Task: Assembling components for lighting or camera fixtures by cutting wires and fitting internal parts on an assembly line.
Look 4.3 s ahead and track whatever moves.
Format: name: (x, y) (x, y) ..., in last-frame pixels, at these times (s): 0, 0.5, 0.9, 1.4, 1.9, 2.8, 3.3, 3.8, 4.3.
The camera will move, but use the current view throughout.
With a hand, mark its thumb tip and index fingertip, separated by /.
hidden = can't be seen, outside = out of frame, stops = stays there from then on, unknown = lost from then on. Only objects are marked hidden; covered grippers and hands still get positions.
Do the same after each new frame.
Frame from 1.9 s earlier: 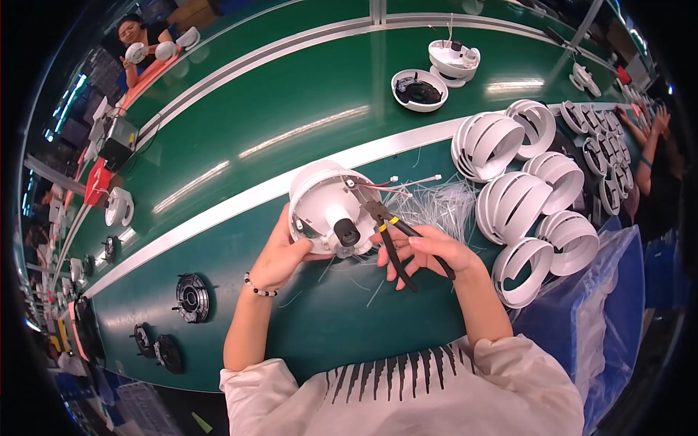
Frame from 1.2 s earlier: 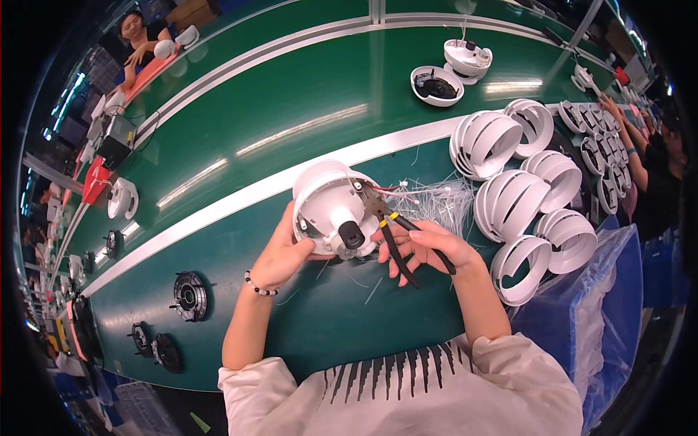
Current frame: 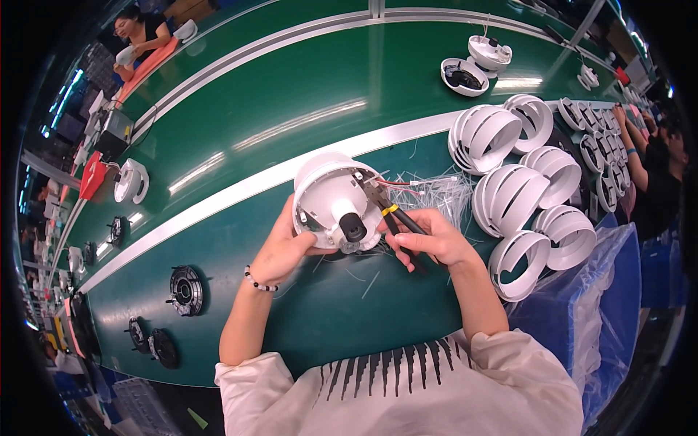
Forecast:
black and yellow cutting pliers: (390, 211) (391, 229) (412, 207) (413, 179) (416, 178) (390, 214) (398, 206) (405, 203) (468, 229)
white dome camera housing: (338, 203) (302, 171) (305, 168) (291, 151) (335, 63) stops
white dome camera housing: (131, 182) (131, 182) (131, 182) (131, 182) (131, 182) (315, 166) (341, 186) (330, 179) (269, 172)
left hand: (314, 238)/(316, 189) (285, 212)/(272, 168) (289, 210)/(282, 173) (285, 194)/(279, 157) (226, 105)/(229, 120) (293, 199)/(287, 152) (304, 219)/(310, 159) (304, 211)/(296, 158) (275, 205)/(223, 205)
right hand: (398, 239)/(382, 232) (405, 259)/(383, 250) (432, 235)/(395, 228) (404, 206)/(398, 178) (413, 200)/(406, 174) (422, 240)/(366, 222) (430, 225)/(372, 221) (426, 226)/(383, 213) (502, 258)/(438, 241)

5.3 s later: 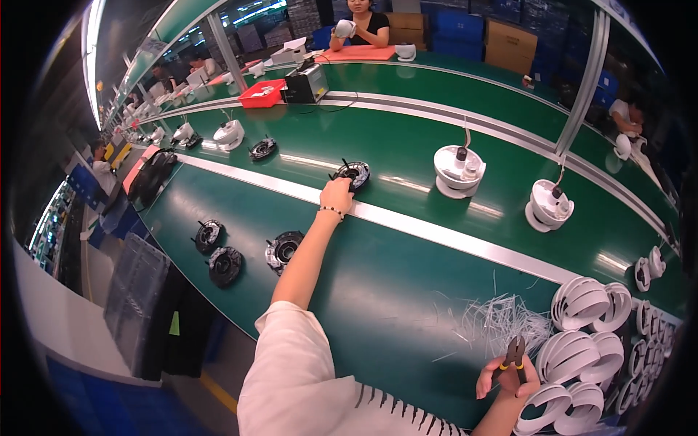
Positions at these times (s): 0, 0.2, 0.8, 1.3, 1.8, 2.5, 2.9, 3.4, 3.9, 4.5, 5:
black and yellow cutting pliers: (511, 366) (470, 367) (383, 370) stops
black round insert with circuit board: (352, 175) (325, 177) hidden hidden (268, 216) stops
black round insert with circuit board: (263, 149) (263, 149) (263, 149) (263, 149) (263, 149) (263, 149) (263, 149) (263, 149) (263, 149) (263, 149) (352, 168)
white plastic ring cover: (542, 409) (542, 409) (542, 409) (542, 409) (539, 413) (425, 330) (428, 318) (478, 346) (486, 349) (485, 343) (462, 325)
left hand: (350, 195)/(347, 182) (327, 198)/(322, 183) (288, 207)/(283, 185) (426, 285)/(441, 283) (408, 304)/(417, 299) (381, 313)/(400, 302) (403, 325)/(414, 305) (442, 386)/(454, 334) (414, 260)/(377, 162) (430, 187)/(395, 138) (353, 159)/(333, 151)
right hand: (520, 394)/(486, 366) (468, 393)/(455, 355) (374, 394)/(383, 368) (541, 428)/(558, 424) (569, 401)/(564, 404) (423, 371)/(421, 369) (429, 362)/(478, 333) (446, 374)/(518, 323) (436, 375)/(540, 338) (446, 364)/(531, 325) (432, 348)/(501, 303)

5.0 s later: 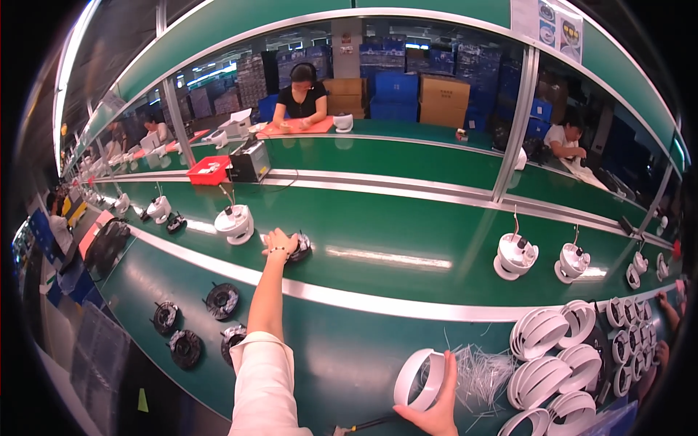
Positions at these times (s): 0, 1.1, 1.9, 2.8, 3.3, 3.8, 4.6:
black round insert with circuit board: (296, 247) (423, 315) (407, 319) (404, 327) (406, 321) (419, 328) (422, 253)
white plastic ring cover: (421, 381) (452, 311) (435, 311) (401, 326) (407, 320) (423, 327) (423, 253)
left hand: (296, 238)/(277, 231) (406, 307)/(408, 285) (395, 285)/(429, 292) (377, 286)/(420, 296) (391, 302)/(408, 291) (400, 301)/(420, 309) (361, 224)/(363, 232)
right hand: (396, 407)/(455, 355) (428, 337)/(486, 290) (417, 335)/(467, 289) (392, 361)/(430, 289) (390, 341)/(432, 304) (431, 352)/(433, 335) outside/(377, 423)

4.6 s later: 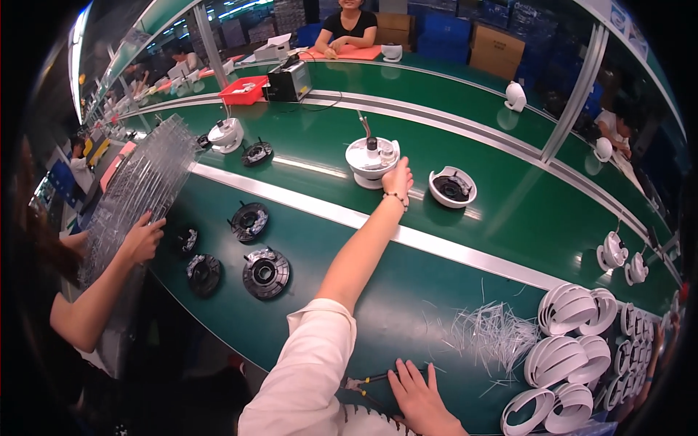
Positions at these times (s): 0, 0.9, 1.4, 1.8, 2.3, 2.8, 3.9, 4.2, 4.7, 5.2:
black and yellow cutting pliers: (369, 386) (369, 386) (404, 367) (419, 358) (481, 307) (493, 308) (473, 328) (463, 342) (428, 361) (418, 361)
white dome camera housing: (372, 161) (392, 174) (479, 235) (477, 253) (510, 282) (521, 293) (489, 194) (487, 202) stops
black round insert with circuit board: (257, 154) (257, 154) (257, 154) (257, 154) (257, 154) (257, 154) (257, 154) (257, 154) (318, 190) (282, 232)
left hand: (406, 156)/(404, 164) (391, 191)/(392, 176) (403, 242)/(409, 212) (402, 257)/(406, 224) (416, 276)/(427, 241) (416, 278)/(432, 240) (450, 203)/(453, 197) (425, 179)/(406, 172) (335, 198)/(334, 194) (311, 196)/(300, 190)
right hand: (398, 416)/(396, 374) (410, 396)/(410, 368) (415, 385)/(421, 359) (425, 382)/(432, 353) (467, 331)/(450, 319) (479, 329)/(457, 321) (459, 362)/(437, 344) (447, 379)/(437, 348) (430, 381)/(420, 361) (424, 379)/(414, 360)

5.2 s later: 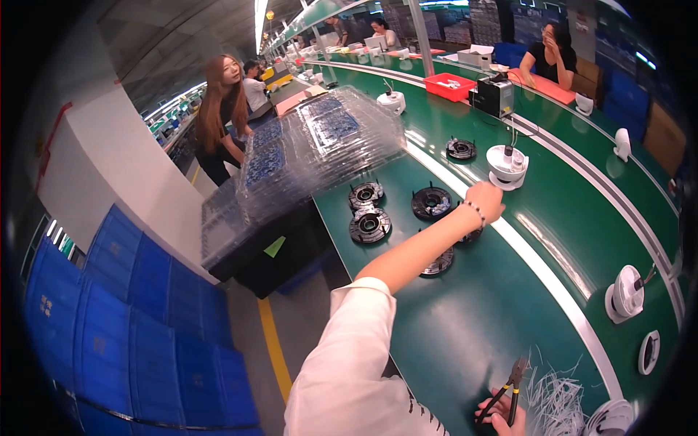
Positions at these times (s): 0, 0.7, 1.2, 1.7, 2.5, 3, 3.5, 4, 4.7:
black and yellow cutting pliers: (510, 390) (507, 394) (551, 389) (559, 392) (559, 401) (538, 434) (535, 401) stops
white dome camera housing: (507, 167) (517, 173) (601, 338) (608, 378) (609, 371) (662, 325) (632, 281) (647, 303) (647, 303)
black round insert with circuit board: (460, 148) (460, 148) (460, 148) (460, 148) (460, 148) (460, 148) (460, 148) (524, 197) (502, 207)
left hand: (499, 212)/(492, 201) (511, 179)/(511, 172) (541, 318)/(567, 297) (534, 342)/(570, 324) (541, 351)/(578, 330) (588, 317)/(605, 283) (585, 243)/(587, 242) (519, 195)/(519, 174) (495, 214)/(502, 200)
right hand: (493, 413)/(495, 394) (486, 418)/(494, 395) (549, 413)/(527, 388) (560, 414)/(534, 389) (549, 415)/(537, 407) outside (531, 423)/(509, 414) stops

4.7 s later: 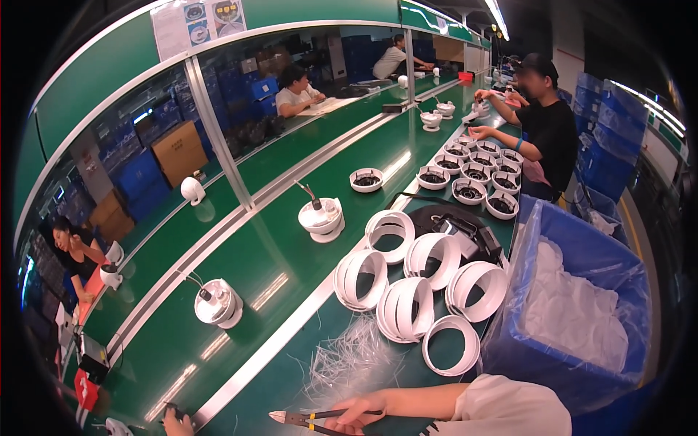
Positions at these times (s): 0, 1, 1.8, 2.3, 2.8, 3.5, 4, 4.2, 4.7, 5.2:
black and yellow cutting pliers: (313, 421) (328, 409) (331, 405) (322, 408) (313, 404) (312, 409) (314, 381) stops
white dome camera housing: (118, 428) (118, 428) (118, 428) (118, 428) (131, 417) (178, 387) (263, 384) (266, 384) (271, 384) (275, 383)
black round insert with circuit board: (174, 415) (196, 424) outside outside stops
left hand: (184, 417)/(171, 409) (162, 421)/(160, 422) outside outside (136, 419)/(138, 415) (199, 409)/(176, 384) (266, 412)/(240, 368) (267, 412)/(244, 367) stops
right hand: (336, 423)/outside (359, 403)/(347, 428) (362, 401)/(347, 426) (351, 404)/(340, 427) (337, 403)/(326, 416) (345, 412)/(323, 433) (346, 383)/(320, 407) (343, 381)/(318, 404) (340, 385)/(320, 400) (326, 395)/(318, 400)

